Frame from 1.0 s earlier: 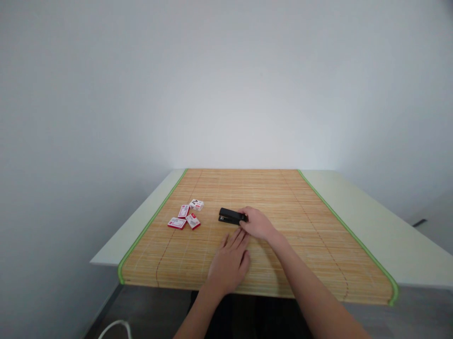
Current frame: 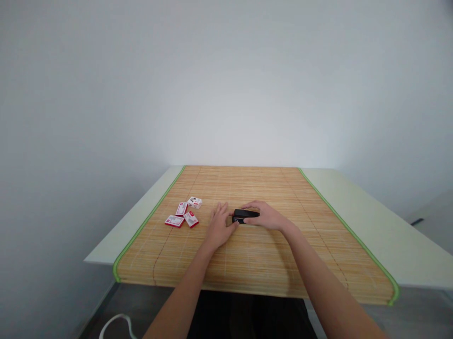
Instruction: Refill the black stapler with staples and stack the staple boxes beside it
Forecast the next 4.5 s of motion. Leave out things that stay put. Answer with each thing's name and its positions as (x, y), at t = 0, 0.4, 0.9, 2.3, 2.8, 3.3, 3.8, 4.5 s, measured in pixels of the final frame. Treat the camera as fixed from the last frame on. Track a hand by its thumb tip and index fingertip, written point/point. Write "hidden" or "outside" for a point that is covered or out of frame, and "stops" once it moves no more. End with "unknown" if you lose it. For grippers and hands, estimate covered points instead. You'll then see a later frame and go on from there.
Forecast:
black stapler: (246, 217) (243, 217) (250, 217) (259, 217) stops
red and white staple box: (191, 219) (191, 219) (191, 219) (191, 219) (190, 220) (215, 231) (239, 250) (248, 249)
left hand: (237, 224)/(236, 215) (237, 224)/(236, 215) (238, 224)/(237, 216) (229, 220)/(229, 212) (196, 220)/(186, 220) (217, 236)/(214, 227) (237, 259)/(231, 244) (245, 258)/(242, 245)
right hand: (247, 222)/(243, 211) (233, 218)/(234, 214) (258, 204)/(256, 200) (290, 216)/(286, 208) (291, 215)/(287, 210) (291, 215)/(287, 210) (289, 216)/(287, 210) (263, 257)/(259, 248)

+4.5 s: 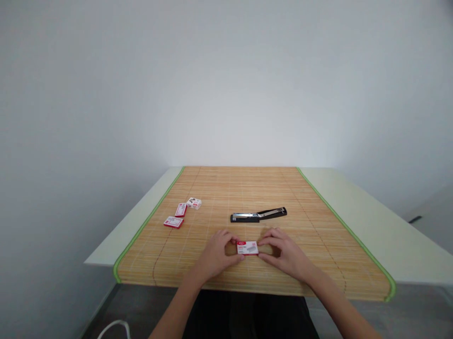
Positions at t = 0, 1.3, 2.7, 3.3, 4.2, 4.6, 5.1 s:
strip of silver staples: hidden hidden (240, 237) (243, 219) (239, 222) (240, 222) hidden
left hand: (244, 257)/(241, 244) (233, 253)/(230, 242) (239, 234)/(239, 238) (233, 223)/(234, 221) (236, 231)/(236, 222) stops
right hand: (261, 255)/(258, 247) (264, 253)/(261, 242) (263, 243)/(262, 230) (254, 227)/(253, 222) (242, 223)/(240, 222) (242, 224)/(241, 222) (249, 224)/(247, 221)

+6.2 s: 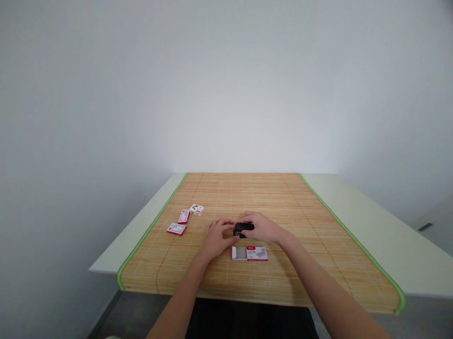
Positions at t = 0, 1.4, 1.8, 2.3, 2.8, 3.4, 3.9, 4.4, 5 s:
black stapler: (247, 230) (256, 230) (256, 230) (260, 233) (260, 237) (264, 244) stops
red and white staple box: (253, 253) (253, 254) (251, 254) (245, 253) (242, 254) (246, 249) (248, 253) (240, 252) (251, 253)
left hand: (238, 239)/(238, 228) (239, 263)/(238, 249) (244, 264)/(243, 249) (235, 250)/(239, 236) (248, 271)/(241, 244) (250, 263)/(248, 238) (259, 272)/(252, 238) (249, 261)/(235, 258) (255, 270)/(248, 246)
right hand: (243, 232)/(240, 231) (268, 260)/(264, 252) (263, 263)/(262, 256) (264, 244)/(261, 223) (260, 253)/(267, 228) (262, 262)/(267, 234) stops

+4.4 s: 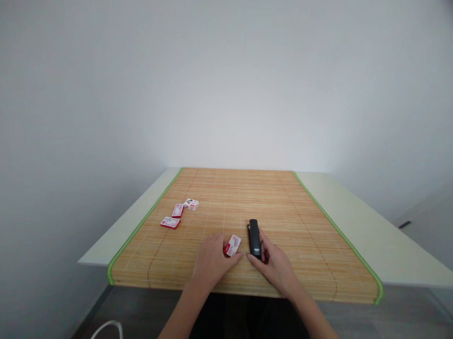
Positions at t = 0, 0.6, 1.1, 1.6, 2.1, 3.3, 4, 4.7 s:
red and white staple box: (233, 246) (243, 247) (243, 247) (244, 254) stops
red and white staple box: (170, 222) (170, 222) (170, 222) (170, 222) (175, 224) (244, 246) (245, 250) (245, 250)
red and white staple box: (178, 210) (178, 210) (178, 210) (178, 210) (178, 210) (178, 210) (178, 210) (182, 220)
left hand: (241, 255)/(228, 251) (247, 262)/(241, 240) (248, 264)/(241, 241) (239, 265)/(232, 228) (183, 228)/(173, 220) (246, 263)/(245, 234) (240, 258)/(233, 226) (185, 226)/(183, 211)

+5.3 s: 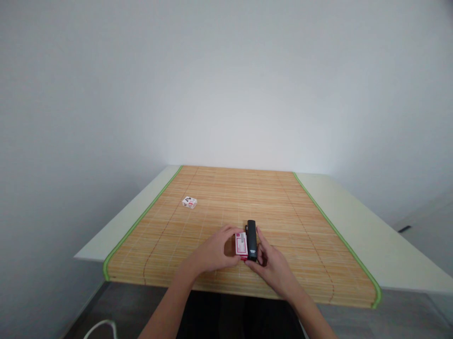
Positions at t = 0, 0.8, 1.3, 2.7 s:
left hand: (239, 260)/(247, 233) (242, 264)/(241, 236) (243, 265)/(242, 232) (195, 209)/(184, 200)

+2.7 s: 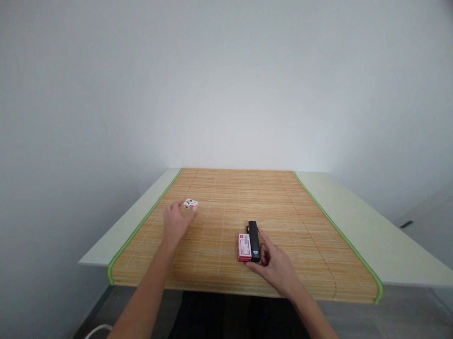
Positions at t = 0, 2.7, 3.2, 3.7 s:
black stapler: (254, 241) (255, 242) (287, 237) (311, 234)
red and white staple box: (245, 261) hidden hidden (304, 250)
red and white staple box: (245, 258) hidden hidden (305, 246)
red and white staple box: (244, 245) (246, 246) (280, 243) (302, 237)
white patterned staple box: (190, 204) (243, 228) (273, 225) (294, 221)
left hand: (196, 211)/(185, 202) (241, 228)/(249, 225) unknown
right hand: (250, 262)/(260, 229) (247, 262)/(254, 231) (283, 255)/(283, 231) (307, 252)/(304, 235)

